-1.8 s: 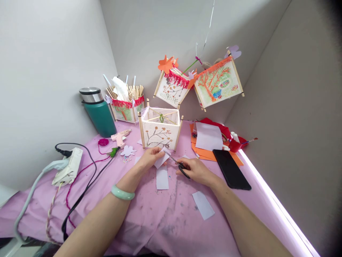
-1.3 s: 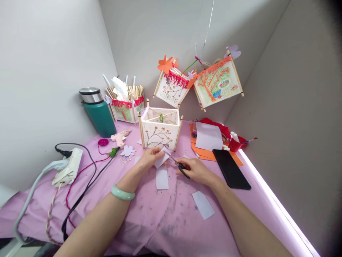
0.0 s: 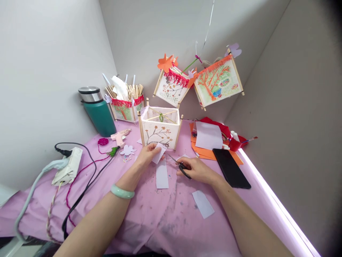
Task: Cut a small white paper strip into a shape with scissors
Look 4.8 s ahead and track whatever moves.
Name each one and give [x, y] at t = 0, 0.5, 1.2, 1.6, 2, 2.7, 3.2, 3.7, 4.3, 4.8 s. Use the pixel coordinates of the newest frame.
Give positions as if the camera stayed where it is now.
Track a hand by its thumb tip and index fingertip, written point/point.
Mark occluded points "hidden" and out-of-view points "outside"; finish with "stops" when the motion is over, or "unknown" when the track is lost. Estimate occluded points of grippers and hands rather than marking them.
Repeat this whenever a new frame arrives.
left hand: [164, 148]/[161, 150] [167, 151]/[163, 152] [168, 151]/[165, 153] [168, 151]/[165, 153] [168, 151]/[165, 153] [169, 152]/[166, 154] [169, 152]/[166, 155] [169, 152]/[166, 155] [165, 149]/[163, 152] [163, 148]/[161, 151]

